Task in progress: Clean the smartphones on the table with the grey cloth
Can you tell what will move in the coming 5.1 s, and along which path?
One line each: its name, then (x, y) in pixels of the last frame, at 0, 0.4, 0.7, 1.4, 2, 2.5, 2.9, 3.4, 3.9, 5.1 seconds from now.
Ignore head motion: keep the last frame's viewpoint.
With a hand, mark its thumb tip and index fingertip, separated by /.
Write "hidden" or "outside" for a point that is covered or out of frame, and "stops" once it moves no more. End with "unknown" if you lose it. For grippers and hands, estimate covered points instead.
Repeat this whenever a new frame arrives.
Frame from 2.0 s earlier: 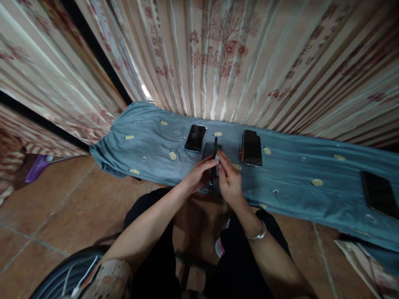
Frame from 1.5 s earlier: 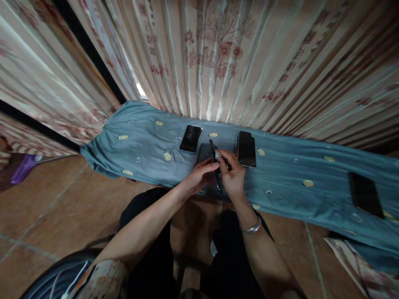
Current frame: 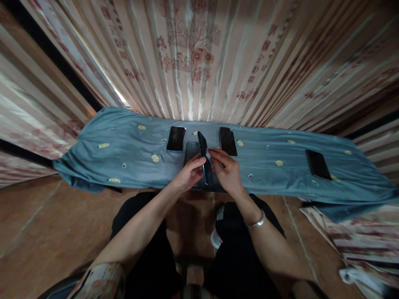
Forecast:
blue-edged smartphone: (204, 156) (205, 160) (196, 157) (187, 155) (188, 151) (194, 150) (197, 157) (201, 173) (197, 172) (188, 165)
small grey cloth: (208, 155) (206, 153) (200, 159) (198, 171) (206, 165) (196, 167) (200, 162) (204, 155) (198, 150) (187, 156)
left hand: (207, 158)/(209, 156) (209, 163)/(210, 154) (199, 154)/(200, 154) (190, 148)/(190, 157) (181, 143)/(189, 149) (190, 146)/(198, 153) (198, 157)/(203, 163) (202, 176)/(206, 172) (199, 175)/(200, 165) (194, 169)/(191, 156)
right hand: (211, 158)/(203, 153) (208, 154)/(201, 149) (200, 159)/(196, 158) (199, 171)/(197, 173) (212, 169)/(206, 170) (201, 171)/(193, 168) (202, 165)/(196, 162) (203, 153)/(200, 150) (198, 152)/(193, 147) (189, 160)/(183, 155)

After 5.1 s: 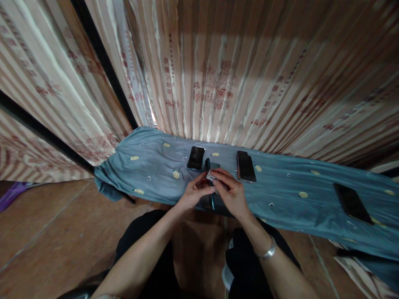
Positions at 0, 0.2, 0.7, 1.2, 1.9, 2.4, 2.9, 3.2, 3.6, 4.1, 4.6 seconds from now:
blue-edged smartphone: (210, 184) (215, 188) (221, 199) (216, 190) (213, 186) (210, 181) (205, 175) (200, 173) (197, 171) (199, 172) (203, 175)
small grey cloth: (211, 176) (217, 171) (221, 171) (223, 168) (218, 170) (214, 175) (210, 180) (209, 183) (212, 189) (211, 195) (210, 189)
left hand: (216, 189)/(213, 176) (223, 198)/(217, 179) (226, 214)/(223, 186) (214, 191)/(222, 190) (211, 182)/(215, 184) (216, 186)/(217, 175) (208, 178)/(205, 176) (203, 174)/(199, 173) (200, 169)/(198, 172) (201, 168)/(201, 175) (204, 174)/(203, 179)
right hand: (213, 181)/(207, 175) (221, 176)/(214, 168) (227, 177)/(216, 170) (224, 172)/(218, 165) (221, 178)/(212, 169) (219, 182)/(208, 172) (214, 184)/(203, 177) (214, 189)/(203, 182) stops

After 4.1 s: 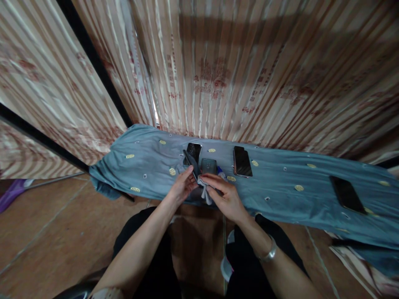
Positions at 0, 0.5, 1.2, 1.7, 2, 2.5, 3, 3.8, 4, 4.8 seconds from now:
blue-edged smartphone: (194, 168) (199, 171) (206, 186) (208, 187) (210, 187) (202, 177) (205, 181) (207, 181) (210, 186) (210, 183)
small grey cloth: (206, 190) (205, 185) (202, 172) (205, 165) (210, 164) (206, 166) (207, 167) (205, 172) (211, 171) (216, 174)
left hand: (196, 164)/(196, 171) (199, 170)/(199, 175) (210, 186)/(215, 179) (212, 190)/(212, 178) (213, 193)/(212, 178) (204, 181)/(205, 172) (207, 184)/(210, 178) (210, 182)/(212, 179) (215, 189)/(215, 182) (213, 188)/(213, 177)
right hand: (207, 186)/(197, 179) (207, 184)/(197, 177) (207, 170)/(199, 161) (207, 162)/(201, 156) (210, 160)/(203, 160) (204, 164)/(199, 165) (208, 168)/(202, 162) (210, 173)/(201, 166) (215, 169)/(207, 160) (212, 166)/(210, 163)

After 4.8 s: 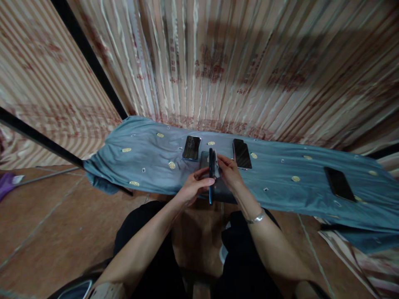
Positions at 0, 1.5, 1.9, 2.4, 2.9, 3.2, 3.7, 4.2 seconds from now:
blue-edged smartphone: (211, 175) (198, 169) (197, 170) (196, 171) (195, 169) (198, 164) (198, 159) (201, 166)
small grey cloth: (216, 167) (209, 186) (205, 192) (208, 188) (204, 187) (210, 182) (212, 181) (223, 166)
left hand: (215, 180)/(214, 169) (201, 169)/(180, 150) (201, 166)/(173, 148) (203, 168)/(173, 150) (205, 169)/(177, 149) (188, 156)/(181, 150) (189, 157)/(194, 158) (195, 160)/(195, 162)
right hand: (213, 158)/(210, 155) (203, 179)/(199, 181) (199, 184)/(199, 193) (205, 182)/(205, 193) (203, 186)/(204, 192) (206, 180)/(209, 187) (207, 175)/(207, 186) (224, 163)/(218, 162)

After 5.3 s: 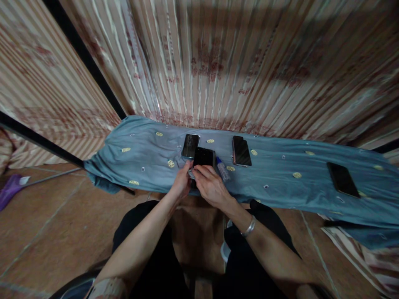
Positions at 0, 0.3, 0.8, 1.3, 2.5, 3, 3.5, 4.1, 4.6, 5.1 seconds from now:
blue-edged smartphone: (202, 167) (199, 165) (197, 163) (206, 173) (205, 174) (200, 169) (192, 161) (195, 166) (202, 171) (205, 179)
small grey cloth: (191, 174) (190, 182) (205, 173) (218, 159) (215, 156) (207, 161) (201, 173) (190, 181) (193, 171) (198, 162)
left hand: (192, 159)/(196, 161) (193, 162)/(193, 160) (191, 161)/(192, 157) (200, 169)/(201, 162) (201, 170)/(202, 165) (193, 165)/(194, 160) (185, 160)/(186, 156) (189, 161)/(190, 157) (190, 160)/(199, 165) (203, 174)/(203, 167)
right hand: (197, 178)/(187, 171) (196, 184)/(185, 182) (209, 175)/(199, 171) (222, 160)/(213, 157) (219, 158)/(211, 155) (210, 166)/(203, 162) (205, 176)/(196, 171) (194, 186)/(186, 182) (198, 174)/(188, 171) (203, 165)/(194, 161)

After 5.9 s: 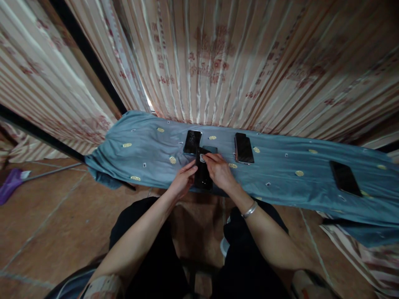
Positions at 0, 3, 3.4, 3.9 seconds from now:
blue-edged smartphone: (203, 169) (209, 162) stops
small grey cloth: (203, 158) hidden (217, 174) (216, 174)
left hand: (200, 167)/(199, 159) (204, 167)/(210, 174) (206, 169)/(212, 174) (211, 171)/(214, 176)

